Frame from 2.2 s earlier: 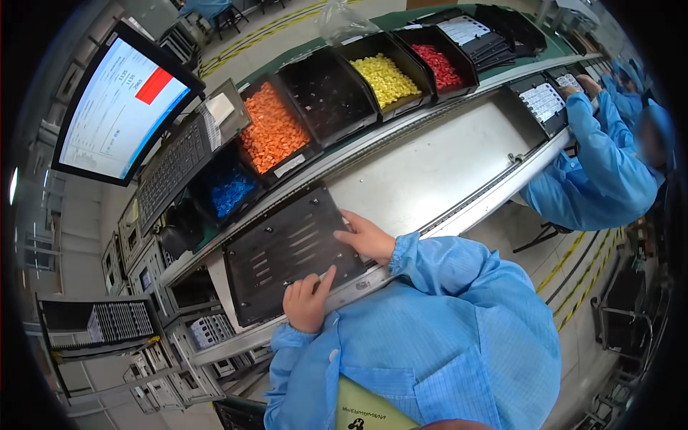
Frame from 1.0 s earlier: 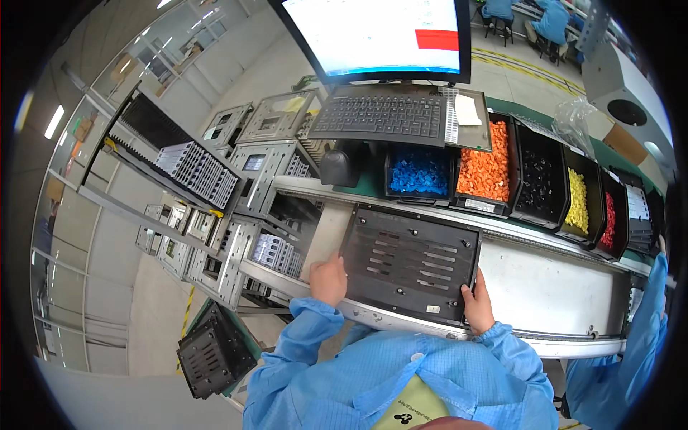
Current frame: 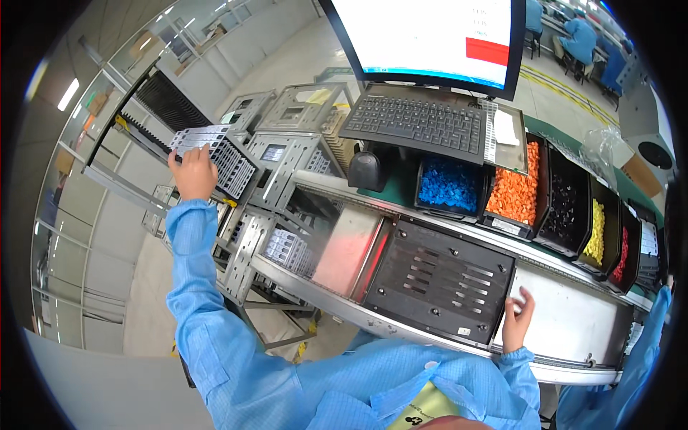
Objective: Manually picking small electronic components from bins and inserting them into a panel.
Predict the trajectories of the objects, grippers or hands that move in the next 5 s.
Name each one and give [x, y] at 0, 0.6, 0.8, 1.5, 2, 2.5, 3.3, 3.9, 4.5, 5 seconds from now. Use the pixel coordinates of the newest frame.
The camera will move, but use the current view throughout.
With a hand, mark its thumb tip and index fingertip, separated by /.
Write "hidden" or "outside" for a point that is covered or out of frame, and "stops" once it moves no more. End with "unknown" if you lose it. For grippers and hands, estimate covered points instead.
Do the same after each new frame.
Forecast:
white circuit board panel: [200, 140] [376, 241] [400, 263] [414, 253] [409, 247] [423, 276] [462, 287] [453, 286] stops
left hand: [205, 164]/[206, 149] [414, 305]/[425, 289] [405, 303]/[427, 294] [357, 223]/[367, 206] [352, 217]/[362, 202] [359, 243]/[371, 225] [400, 263]/[394, 224] [403, 254]/[408, 229] [434, 261]/[439, 244] [463, 305]/[468, 269]
right hand: [509, 301]/[521, 289] [449, 298]/[435, 272] [461, 293]/[450, 283] [468, 274]/[456, 271] [464, 266]/[451, 264] [495, 300]/[504, 268] [516, 308]/[529, 289] [510, 306]/[517, 290] [509, 288]/[512, 272] [496, 329]/[505, 313]

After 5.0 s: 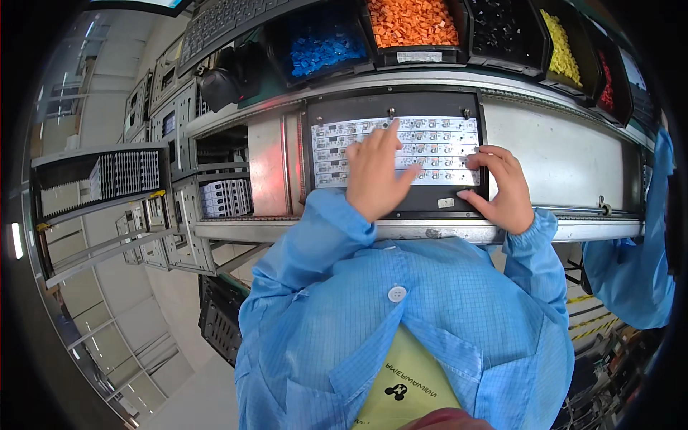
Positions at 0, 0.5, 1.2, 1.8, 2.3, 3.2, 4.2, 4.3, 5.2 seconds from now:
small yellow component: hidden hidden hidden [549, 38] [448, 114] [479, 105] [476, 107] [475, 107] [471, 106]
small yellow component: hidden hidden hidden hidden hidden [416, 110] [431, 122] stops
left hand: [415, 170]/[400, 126] [368, 179]/[360, 142] [328, 176]/[323, 154] [324, 173]/[326, 159] [388, 139]/[391, 122] [416, 118]/[413, 109] [424, 121]/[426, 120] stops
right hand: [470, 189]/[474, 165] [484, 174]/[484, 164] [539, 59]/[543, 53] [555, 37]/[544, 31] [452, 111]/[436, 108] [482, 100]/[464, 98] [480, 108]/[466, 100] stops

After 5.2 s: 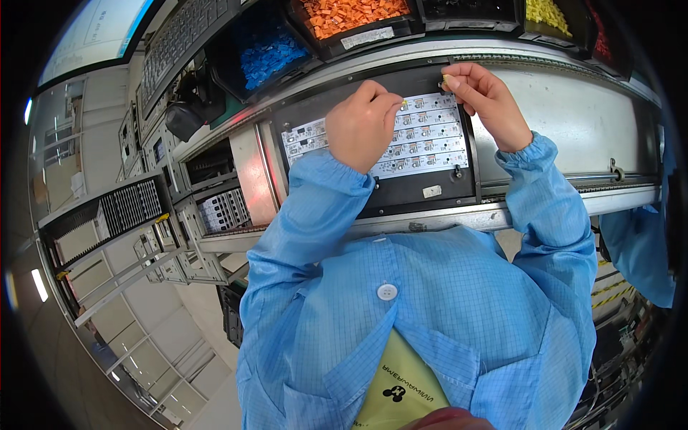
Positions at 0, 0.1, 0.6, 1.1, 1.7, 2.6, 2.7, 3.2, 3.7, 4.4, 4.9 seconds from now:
small yellow component: [446, 78] [442, 82] [406, 106] stops
small yellow component: [404, 103] [404, 102] [374, 104] [387, 114] [411, 116] stops
small yellow component: hidden hidden hidden hidden [447, 93] [434, 92] [431, 96] hidden hidden hidden hidden
left hand: [397, 107]/[396, 105] [397, 109]/[397, 104] [373, 111]/[371, 99] [383, 120]/[386, 111] [402, 133]/[400, 127] [409, 129]/[407, 131] [409, 132]/[407, 133] [412, 132]/[408, 126] [417, 143]/[417, 143] [410, 152]/[420, 145] [290, 38]/[273, 25]
right hand: [451, 79]/[438, 75] [446, 85]/[437, 81] [419, 113]/[418, 105] [420, 118]/[419, 110] [449, 90]/[430, 76] [438, 93]/[429, 97] [435, 95]/[428, 99] [437, 100]/[421, 95] [473, 66]/[447, 63] [452, 86]/[434, 68] [450, 93]/[438, 88]

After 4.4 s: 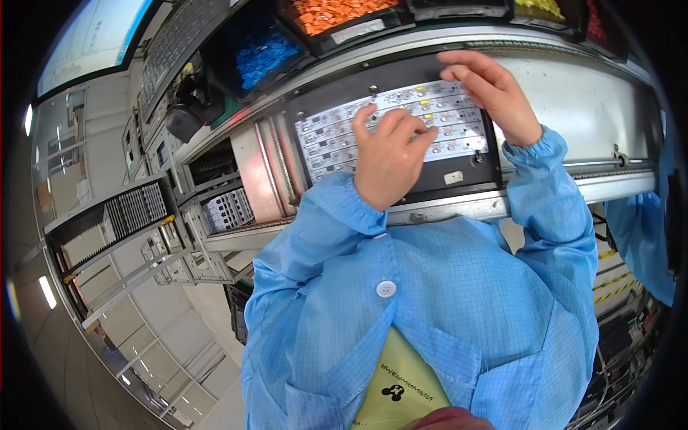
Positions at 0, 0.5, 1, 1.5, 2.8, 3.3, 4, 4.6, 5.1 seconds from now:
small yellow component: hidden hidden [434, 136] [429, 147] stops
small black component: hidden hidden hidden hidden hidden outside outside [411, 78] [393, 93]
small red component: hidden hidden hidden hidden hidden [588, 16] [592, 20] [480, 58] [470, 57]
left hand: [419, 143]/[429, 135] [290, 32]/[272, 20] [288, 30]/[277, 24] [288, 32]/[276, 24] outside outside outside [400, 76]/[416, 78] [396, 94]/[405, 85]
right hand: [459, 74]/[440, 57] [457, 82]/[445, 77] [446, 140]/[435, 130] [444, 149]/[440, 143] unknown

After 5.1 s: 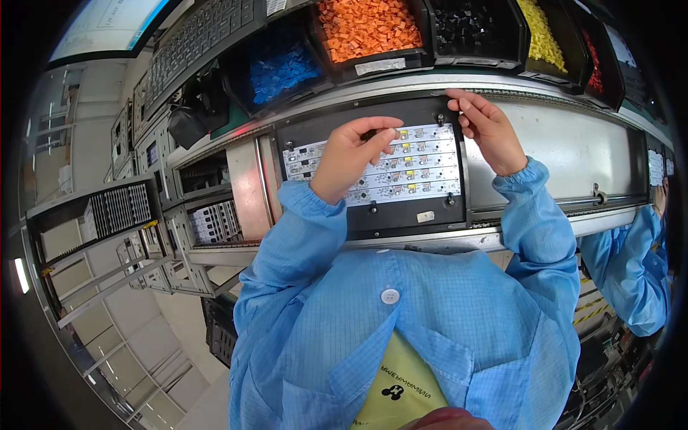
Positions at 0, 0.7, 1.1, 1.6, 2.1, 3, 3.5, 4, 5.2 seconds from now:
small black component: hidden hidden hidden hidden hidden [380, 127] [382, 138] [384, 148] [395, 144]
small red component: [461, 102] [467, 103] [464, 103] [451, 111] [419, 126] stops
left hand: [390, 132]/[398, 124] [379, 139]/[378, 129] [387, 135]/[384, 129] [386, 136]/[386, 132] [382, 143]/[385, 119] [376, 129]/[383, 118] [382, 142]/[389, 133] [381, 150]/[389, 137] [388, 148]/[394, 145]
right hand: [461, 101]/[446, 93] [468, 101]/[448, 99] [467, 102]/[447, 100] [454, 113]/[441, 104] [428, 128]/[425, 119] [432, 131]/[428, 124] [464, 109]/[451, 93] [459, 115]/[441, 98] [445, 120]/[436, 112]

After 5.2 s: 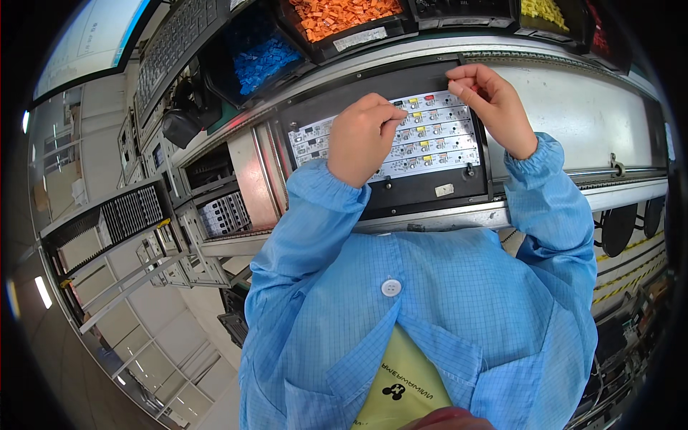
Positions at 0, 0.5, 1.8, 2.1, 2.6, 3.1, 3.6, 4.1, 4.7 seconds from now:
small black component: hidden hidden [389, 123] [403, 129] [410, 130] stops
small black component: hidden hidden hidden hidden hidden [395, 128] [403, 131] [406, 142] [415, 143]
small red component: [451, 83] [432, 110] stops
small red component: hidden hidden [458, 80] [460, 74] [441, 85] [438, 125] stops
left hand: [396, 121]/[402, 117] [388, 122]/[391, 104] [390, 128]/[386, 115] [399, 135]/[401, 128] [402, 137]/[409, 131] [389, 128]/[395, 115] [395, 135]/[402, 122] [398, 149]/[398, 136] [406, 152]/[413, 147]
right hand: [455, 86]/[444, 78] [442, 111]/[440, 103] [460, 79]/[442, 71] [461, 75]/[444, 70] [449, 92]/[441, 84] [447, 128]/[445, 120] [448, 127]/[445, 122] [489, 82]/[473, 70] [500, 88]/[475, 76]

